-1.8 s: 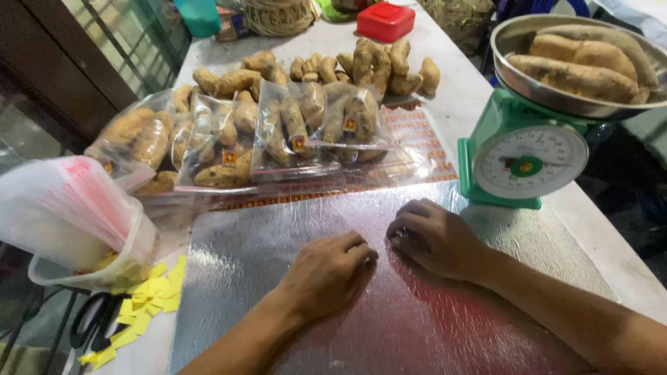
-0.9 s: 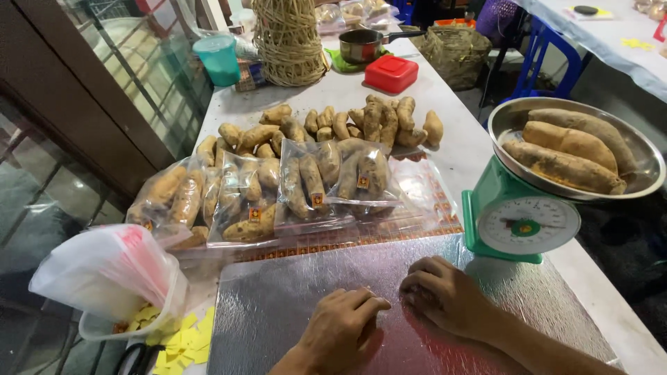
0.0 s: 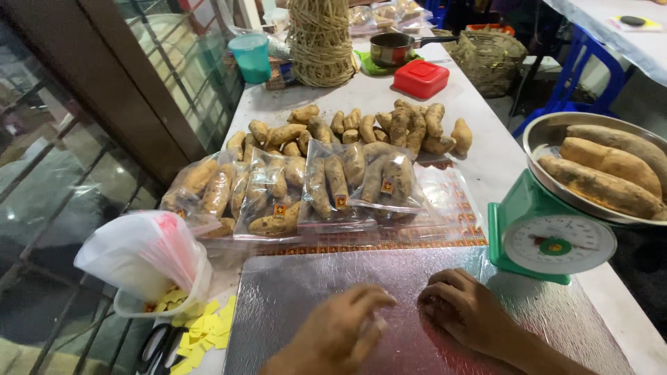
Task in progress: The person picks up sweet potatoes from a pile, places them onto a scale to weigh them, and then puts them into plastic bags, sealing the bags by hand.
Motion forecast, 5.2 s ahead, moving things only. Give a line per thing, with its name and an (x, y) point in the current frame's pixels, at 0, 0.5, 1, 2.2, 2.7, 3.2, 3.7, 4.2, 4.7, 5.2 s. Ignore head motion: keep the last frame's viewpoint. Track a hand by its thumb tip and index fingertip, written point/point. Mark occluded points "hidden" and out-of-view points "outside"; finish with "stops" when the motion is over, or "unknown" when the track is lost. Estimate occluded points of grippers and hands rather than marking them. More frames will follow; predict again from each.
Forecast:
short tapered sweet potato: (438, 145) (438, 145) (438, 145) (435, 143) (433, 145) (437, 145) (428, 150) (382, 283) (363, 299) (366, 304)
left hand: (386, 327)/(395, 306) (393, 316)/(406, 293) (412, 332)/(413, 315) (409, 337)/(409, 319) (409, 329)/(405, 316) (409, 331)/(406, 319) (408, 327)/(418, 292) (377, 285)/(370, 272) (352, 263)/(360, 270) (359, 269)/(366, 278)
right hand: (425, 305)/(421, 300) (423, 304)/(420, 300) (426, 302)/(422, 299) (444, 146)/(465, 133) (430, 142)/(451, 141) (431, 141)/(450, 137) (430, 171)/(448, 158) (406, 295)/(400, 284) (490, 283)/(475, 257) (604, 161)/(623, 147)

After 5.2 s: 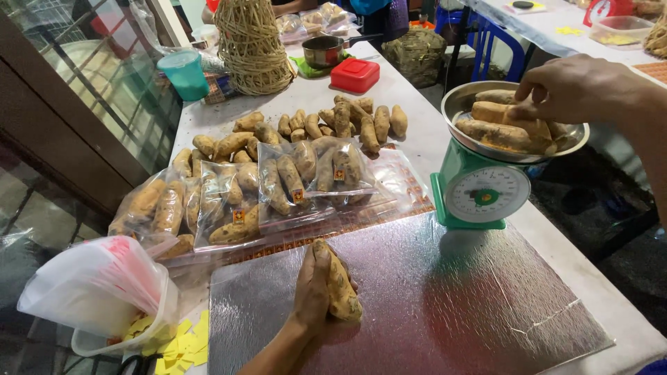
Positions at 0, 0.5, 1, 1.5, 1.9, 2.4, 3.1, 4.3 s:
orange curved sweet potato: (508, 115) (508, 115) (514, 116) (529, 81) (508, 111) (493, 112) stops
long greyish sweet potato: (511, 98) (516, 101) (486, 103) stops
right hand: (508, 116)/(521, 102) (516, 123)/(490, 99) (487, 116)/(492, 112) (512, 72)/(505, 61) (475, 108)/(473, 100) (493, 139)/(511, 138) (493, 131)/(514, 133) (479, 103)/(497, 96)

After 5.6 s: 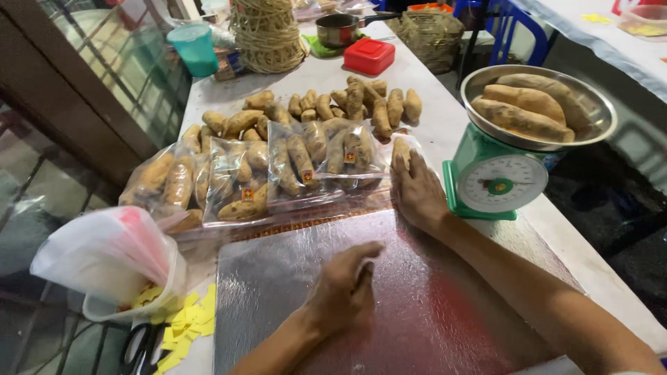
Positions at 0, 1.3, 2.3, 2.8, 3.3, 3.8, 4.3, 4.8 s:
clear zip plastic bag: hidden (108, 237) (263, 269) (377, 253) (354, 303) (360, 281) (355, 266) (346, 264)
left hand: (372, 268)/(381, 247) (100, 248)/(98, 246) (189, 275)/(201, 275) (330, 215)/(327, 211) (364, 248)/(364, 254) (316, 258)/(316, 256) (310, 243)/(307, 241) (305, 235)/(297, 229)
right hand: (392, 174)/(396, 151) (392, 230)/(388, 216) (407, 240)/(386, 222) (406, 250)/(402, 249) (404, 283)/(382, 237) (403, 239)/(394, 242) (392, 242)/(403, 253) (395, 248)/(397, 255)

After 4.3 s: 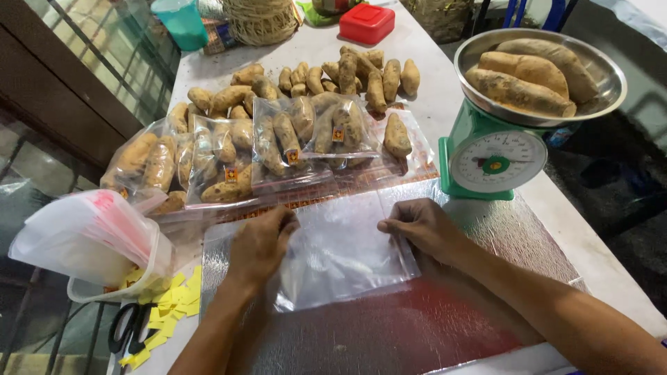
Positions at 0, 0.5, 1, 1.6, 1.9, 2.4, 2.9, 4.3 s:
clear zip plastic bag: (342, 250) (332, 247) (313, 272) (309, 278) (314, 278) (317, 262) (324, 257) (318, 252)
left hand: (296, 225)/(293, 224) (290, 218)/(283, 211) (371, 268)/(353, 279) (359, 257)/(351, 279) (381, 285)/(368, 291) (382, 299)/(349, 220) (378, 306)/(367, 229) (361, 279)/(335, 210)
right hand: (380, 225)/(391, 237) (382, 231)/(385, 239) (362, 288)/(377, 280) (366, 271)/(365, 270) (364, 259)/(346, 246) (387, 241)/(356, 241) (394, 273)/(360, 280) (482, 103)/(466, 56)

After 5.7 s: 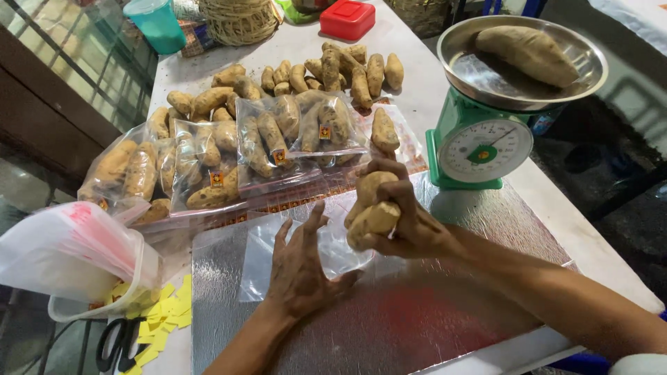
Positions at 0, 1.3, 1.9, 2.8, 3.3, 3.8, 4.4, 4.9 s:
long dark-spotted sweet potato: (372, 225) (341, 264) (263, 277) (226, 273) stops
orange curved sweet potato: (374, 192) (320, 234) (268, 248) (248, 250) (229, 251) stops
long greyish sweet potato: (526, 53) (526, 53) (526, 53) (526, 53) (510, 48) (516, 57) (375, 235) (323, 247)
clear zip plastic bag: (307, 255) (290, 265) (283, 264) (280, 257) (279, 257) (273, 258) (271, 259) (267, 257)
left hand: (360, 277)/(320, 204) (351, 281)/(343, 202) (365, 289)/(347, 206) (331, 315)/(308, 205) (331, 293)/(313, 208) (355, 277)/(358, 272) (356, 273)/(358, 264) (355, 268)/(352, 267)
right hand: (363, 237)/(380, 198) (364, 255)/(345, 225) (336, 255)/(337, 250) (437, 183)/(398, 171) (493, 78)/(505, 49) (528, 147)/(535, 94) (387, 225)/(390, 212) (359, 281)/(330, 255)

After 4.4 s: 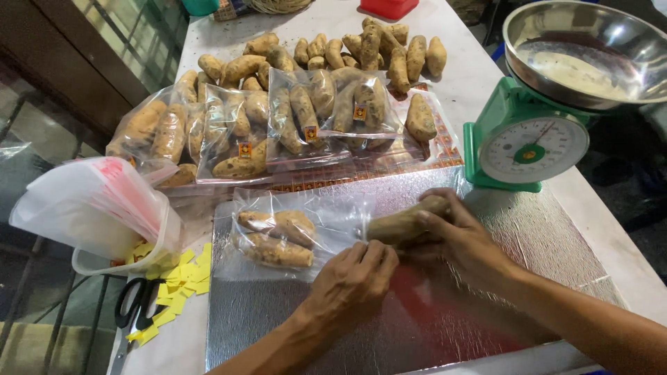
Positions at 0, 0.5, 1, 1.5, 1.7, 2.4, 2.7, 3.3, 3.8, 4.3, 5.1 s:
long dark-spotted sweet potato: (276, 251) (276, 251) (276, 251) (276, 251) (276, 251) (275, 261) (242, 240) (269, 247) stops
orange curved sweet potato: (281, 225) (281, 225) (281, 225) (281, 225) (281, 225) (228, 221) (241, 215) (272, 220) stops
long greyish sweet potato: (406, 224) (352, 231) (360, 223) (327, 218) (323, 218) (315, 223) (324, 229) (315, 218) stops
clear zip plastic bag: (299, 236) (297, 234) (296, 237) (292, 240) (289, 240) (283, 238) (291, 237) (294, 232) stops
left hand: (385, 261)/(388, 252) (386, 256)/(383, 254) (390, 262)/(390, 253) (380, 258)/(390, 244) (376, 263)/(390, 238) (305, 204)/(301, 195) (334, 229)/(335, 201) (354, 274)/(354, 275) (357, 280)/(348, 286) (352, 279)/(343, 294) (365, 308)/(350, 297)
right hand: (421, 216)/(424, 203) (386, 269)/(359, 240) (406, 264)/(397, 234) (378, 230)/(361, 206) (363, 224)/(331, 192) (348, 231)/(330, 207) (362, 204)/(356, 197) (354, 193)/(366, 210) (354, 193)/(364, 206) (357, 192)/(363, 201) (359, 198)/(365, 200)

